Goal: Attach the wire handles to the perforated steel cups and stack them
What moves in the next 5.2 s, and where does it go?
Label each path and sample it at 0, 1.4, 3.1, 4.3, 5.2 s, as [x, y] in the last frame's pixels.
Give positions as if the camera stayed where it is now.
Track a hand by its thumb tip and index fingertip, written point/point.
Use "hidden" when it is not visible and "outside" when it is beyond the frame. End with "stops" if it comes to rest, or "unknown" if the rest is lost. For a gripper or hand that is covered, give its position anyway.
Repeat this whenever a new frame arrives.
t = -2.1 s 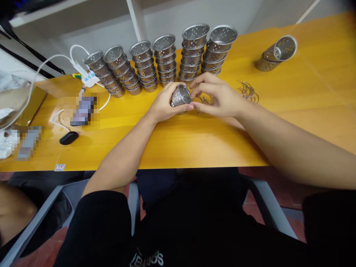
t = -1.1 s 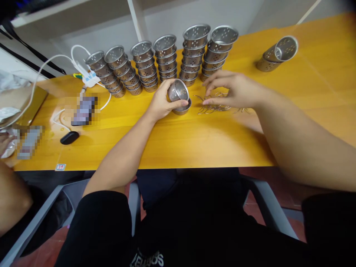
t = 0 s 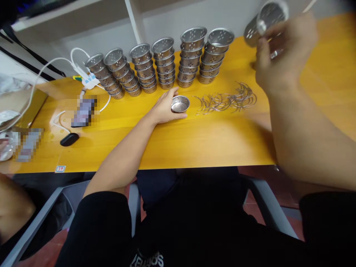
perforated steel cup: [180, 105] [181, 98] [180, 92] [240, 58] [234, 64]
left hand: [184, 118]/[180, 87] [185, 113]/[185, 87] [185, 103]/[179, 85] [188, 106]/[186, 94] [187, 107]/[185, 95]

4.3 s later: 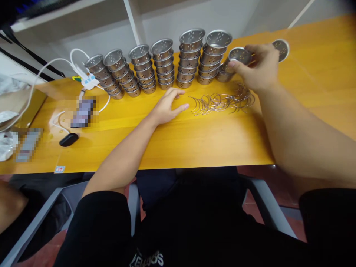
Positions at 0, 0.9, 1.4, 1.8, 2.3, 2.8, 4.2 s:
perforated steel cup: [238, 59] [228, 67] stops
perforated steel cup: [280, 50] [280, 50] [292, 36] [300, 27] [188, 77] [179, 89] [180, 94]
perforated steel cup: hidden hidden hidden [275, 44] [180, 88] [174, 98] [173, 101]
left hand: [187, 107]/[184, 94] [186, 107]/[184, 95] [184, 107]/[184, 96] [184, 107]/[184, 97] [186, 108]/[175, 73] [181, 107]/[178, 79] [186, 110]/[182, 84]
right hand: [227, 67]/[239, 50] [258, 47]/[262, 33] unknown

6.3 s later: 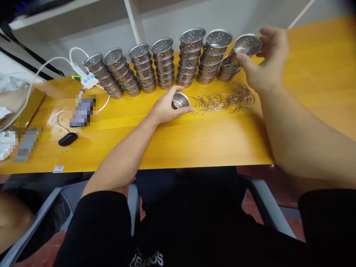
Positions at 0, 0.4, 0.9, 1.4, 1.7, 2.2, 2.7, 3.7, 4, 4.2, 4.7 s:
perforated steel cup: [180, 102] [180, 101] [180, 101] [179, 102] [179, 103] [180, 103] [180, 101] [182, 98] [186, 94] [239, 28] [243, 40]
left hand: [193, 112]/[184, 89] [193, 111]/[185, 90] [191, 113]/[184, 88] [192, 118]/[186, 97] [193, 117]/[185, 97] [193, 116]/[186, 96] [192, 115]/[184, 93] [189, 108]/[181, 79] [191, 108]/[183, 80] [187, 104]/[180, 81] [182, 104]/[181, 86]

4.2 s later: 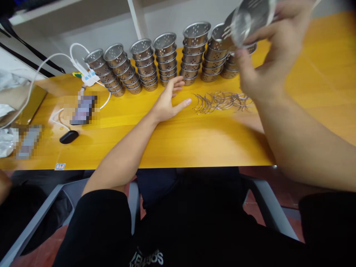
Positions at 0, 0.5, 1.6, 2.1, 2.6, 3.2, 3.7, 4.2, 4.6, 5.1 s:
perforated steel cup: [248, 21] [250, 34] [246, 43] [246, 43] [246, 43] [246, 43] [246, 43] [246, 43] [246, 43] hidden
stack of perforated steel cups: [214, 55] [214, 55] [214, 55] [214, 55] [214, 55] [214, 55] [214, 55] [215, 51] [212, 46] [212, 46]
stack of perforated steel cups: [192, 53] [192, 53] [192, 53] [192, 53] [193, 50] [192, 46] stops
left hand: [189, 103]/[183, 79] [185, 102]/[184, 83] [178, 97]/[178, 84] [174, 96]/[173, 86] [175, 100]/[173, 87] [174, 100]/[173, 88] [169, 98]/[170, 92] [163, 95]/[161, 87] [164, 97]/[162, 88] [162, 97]/[157, 91]
right hand: [231, 61]/[237, 47] [241, 57]/[253, 46] [250, 45]/[249, 38] [193, 99]/[187, 86] [181, 96]/[178, 84] [177, 92]/[172, 86] [170, 88]/[164, 83] [206, 86]/[208, 88] [205, 86]/[209, 81] unknown

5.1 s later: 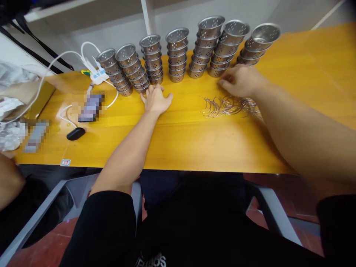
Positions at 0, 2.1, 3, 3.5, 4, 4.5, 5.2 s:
perforated steel cup: hidden [264, 36] [246, 34] [186, 95] [179, 90] stops
curved wire handle: hidden hidden hidden hidden hidden [211, 102] [207, 94]
left hand: [169, 98]/[165, 91] [160, 89]/[160, 88] [177, 96]/[174, 78] [193, 104]/[185, 72] [188, 100]/[180, 78] [186, 99]/[179, 80] [186, 100]/[178, 81]

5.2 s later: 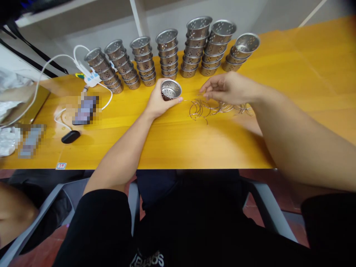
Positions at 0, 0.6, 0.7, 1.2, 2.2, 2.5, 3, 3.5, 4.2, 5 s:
perforated steel cup: [171, 90] [178, 92] [179, 91] [181, 93] [179, 95] [178, 95] [180, 95] [180, 95] [179, 91] [150, 89]
curved wire handle: [199, 93] [191, 86] [190, 84] [190, 86] [179, 97] [179, 96] [181, 96] [179, 97] [178, 94] [150, 89]
left hand: [180, 100]/[171, 81] [189, 101]/[177, 81] [189, 101]/[177, 81] [182, 106]/[183, 85] [190, 106]/[185, 90] [189, 104]/[185, 91] [191, 109]/[185, 91] [189, 112]/[186, 88] [187, 108]/[182, 81] [153, 98]/[148, 82]
right hand: [203, 99]/[201, 98] [183, 86]/[187, 88] [183, 84]/[186, 82] [184, 90]/[190, 90] [178, 97]/[184, 96] [188, 97]/[186, 96] [185, 99]/[191, 94] [183, 104]/[187, 94] [182, 101]/[180, 96] [204, 80]/[199, 81]

